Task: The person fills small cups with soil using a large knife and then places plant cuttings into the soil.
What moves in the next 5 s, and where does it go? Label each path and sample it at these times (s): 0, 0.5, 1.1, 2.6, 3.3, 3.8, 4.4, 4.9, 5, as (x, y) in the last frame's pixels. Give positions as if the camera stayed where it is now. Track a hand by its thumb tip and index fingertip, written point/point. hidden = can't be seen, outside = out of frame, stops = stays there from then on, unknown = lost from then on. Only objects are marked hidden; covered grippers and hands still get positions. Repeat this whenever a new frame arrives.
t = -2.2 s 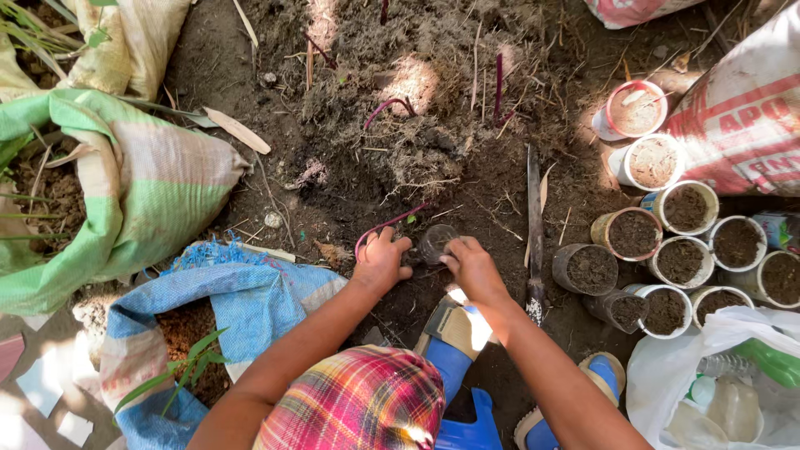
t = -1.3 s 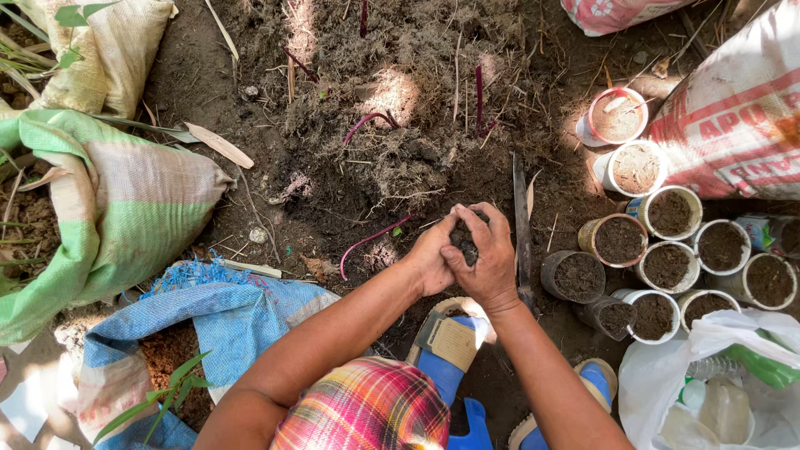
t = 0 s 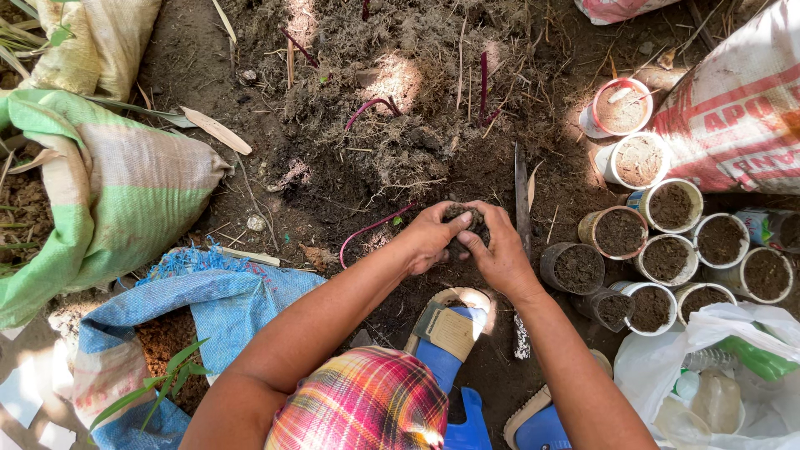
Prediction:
left hand: (469, 215)/(471, 216) (471, 209)/(467, 210) (457, 241)/(457, 220) (452, 215)/(449, 216) (441, 252)/(449, 218) (445, 238)/(448, 232) (461, 266)/(464, 229) (452, 235)/(452, 230) (452, 232)/(452, 227)
right hand: (459, 234)/(469, 203) (470, 228)/(477, 210) (462, 235)/(469, 220) (466, 239)/(468, 224) (464, 240)/(460, 224) (483, 214)/(481, 210) (508, 210)/(504, 208) (459, 249)/(465, 224) (454, 247)/(463, 224)

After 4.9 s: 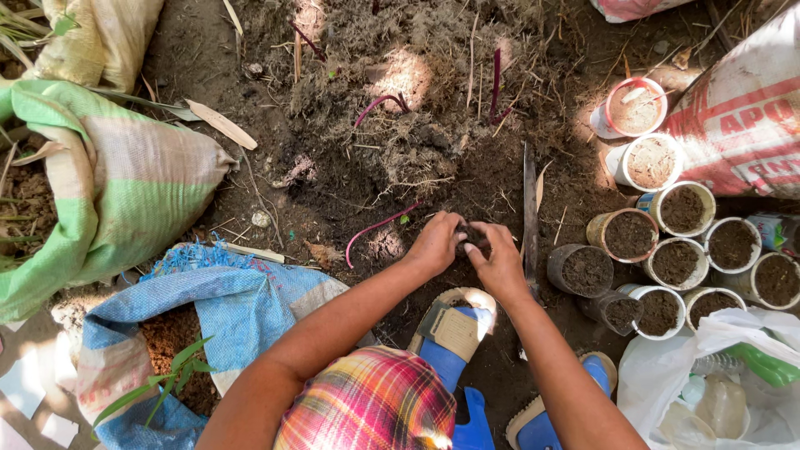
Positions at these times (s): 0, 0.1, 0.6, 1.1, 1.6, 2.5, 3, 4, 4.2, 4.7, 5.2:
left hand: (460, 234)/(460, 228) (460, 230)/(460, 226) (453, 235)/(461, 220) (446, 232)/(458, 231) (457, 244)/(474, 217) (446, 244)/(463, 218) (422, 255)/(432, 232) (399, 238)/(376, 187) (392, 247)/(377, 200) (390, 231)/(386, 218) (343, 202)/(343, 183)
right hand: (467, 248)/(473, 222) (463, 246)/(472, 222) (469, 247)/(476, 229) (460, 254)/(471, 216) (468, 267)/(493, 208) (473, 242)/(477, 227) (528, 205)/(523, 206) (442, 257)/(475, 207) (439, 256)/(459, 210) (409, 235)/(424, 203) (408, 253)/(419, 222)

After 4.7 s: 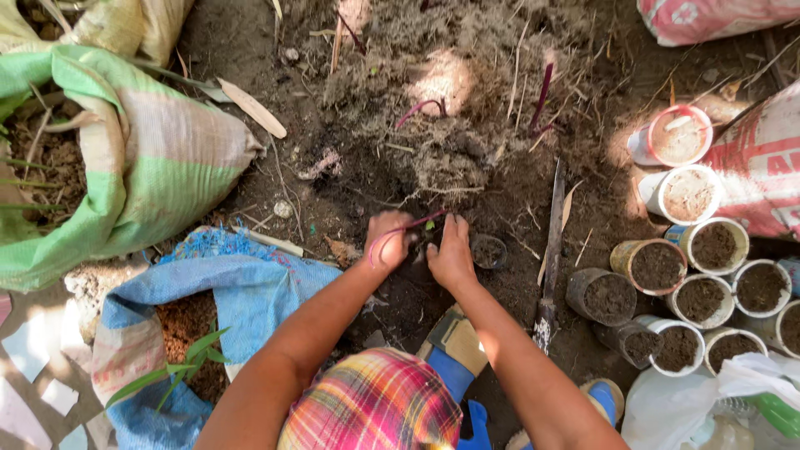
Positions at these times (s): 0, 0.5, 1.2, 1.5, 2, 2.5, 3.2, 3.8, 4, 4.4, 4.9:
left hand: (413, 240)/(411, 226) (370, 206)/(371, 186) (420, 272)/(422, 241) (427, 310)/(426, 261) (412, 311)/(417, 274) (437, 285)/(444, 274) (442, 311)/(454, 263) (461, 308)/(463, 277) (479, 293)/(487, 265) (487, 262)/(505, 247) (478, 247)/(495, 246)
right hand: (433, 246)/(451, 215) (430, 265)/(444, 233) (429, 287)/(425, 250) (432, 305)/(432, 273) (436, 310)/(429, 273) (456, 289)/(455, 271) (472, 308)/(472, 269) (467, 299)/(472, 273) (489, 292)/(496, 264) (513, 251)/(507, 244) (517, 260)/(510, 238)

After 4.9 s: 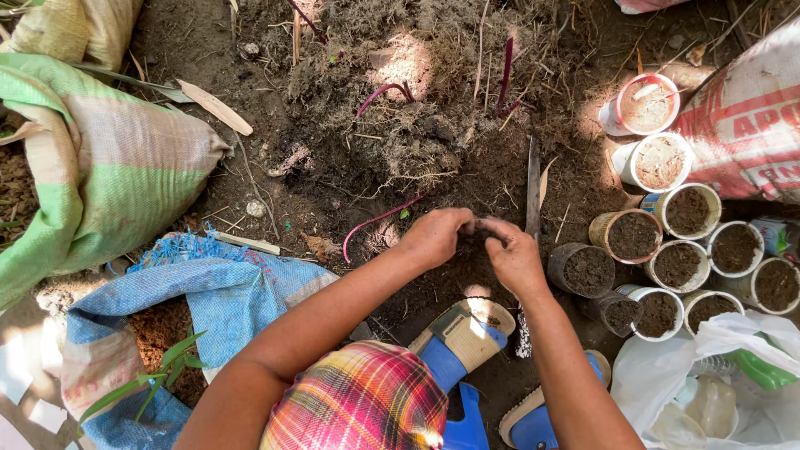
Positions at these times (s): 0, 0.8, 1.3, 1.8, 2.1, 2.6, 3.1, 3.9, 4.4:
left hand: (451, 229)/(468, 227) (452, 226)/(456, 221) (421, 240)/(432, 227) (438, 248)/(447, 217) (433, 247)/(442, 218) (436, 248)/(445, 217) (438, 248)/(453, 224) (431, 247)/(448, 220) (429, 248)/(441, 222)
right hand: (491, 240)/(482, 218) (486, 227)/(486, 218) (488, 227)/(492, 224) (448, 252)/(484, 205) (460, 241)/(477, 224) (487, 226)/(492, 231) (449, 259)/(473, 206) stops

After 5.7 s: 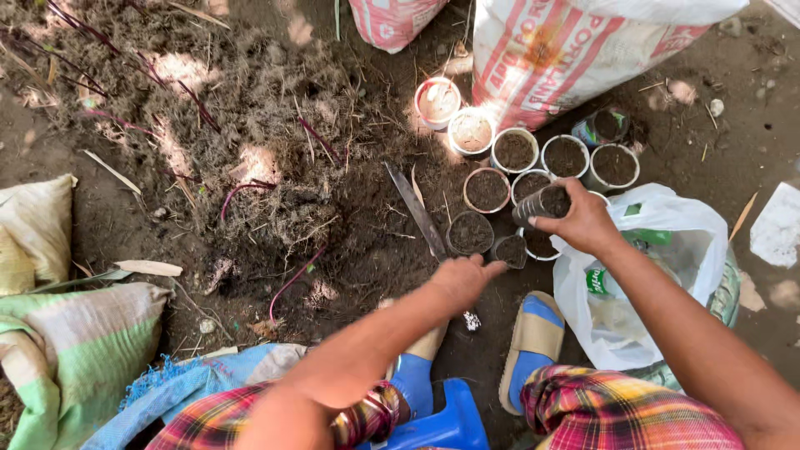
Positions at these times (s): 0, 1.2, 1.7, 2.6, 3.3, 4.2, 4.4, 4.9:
small clear plastic cup: (541, 206) (520, 215) (512, 208) stops
large knife: (432, 240) (432, 240) (432, 240) (463, 210) (378, 303) (359, 317) (345, 329) (373, 294)
left hand: (472, 283)/(501, 260) (499, 285)/(500, 264) (396, 312)/(384, 290) (279, 333)/(287, 314) (275, 310)/(261, 285) (269, 310)/(266, 277) (272, 306)/(261, 283) (279, 295)/(268, 278)
right hand: (534, 223)/(555, 187) (510, 220)/(506, 191) (482, 328)/(458, 302) (508, 262)/(512, 238) (397, 328)/(373, 303) (388, 349)/(364, 318) (375, 364)/(354, 332) (413, 334)/(393, 304)

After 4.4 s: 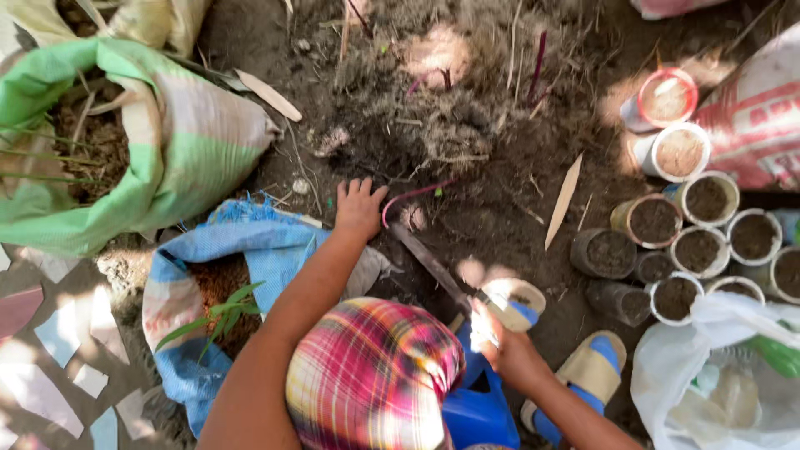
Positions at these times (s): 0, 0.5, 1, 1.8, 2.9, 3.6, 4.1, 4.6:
large knife: (448, 283) (484, 264) (528, 280) (505, 283) (491, 276) (519, 287) (499, 309) (478, 257)
left hand: (383, 216)/(384, 188) (392, 209)/(391, 186) (394, 212)/(397, 197) (403, 228)/(402, 197) (393, 221)/(397, 205) (403, 259)/(407, 233) (372, 201)/(373, 182) (371, 220)/(365, 180)
right hand: (479, 339)/(480, 300) (527, 334)/(519, 294) (581, 347)/(570, 298) (546, 321)/(539, 290) (552, 339)/(545, 319) (577, 342)/(559, 299) (536, 342)/(522, 319) (535, 312)/(517, 273)

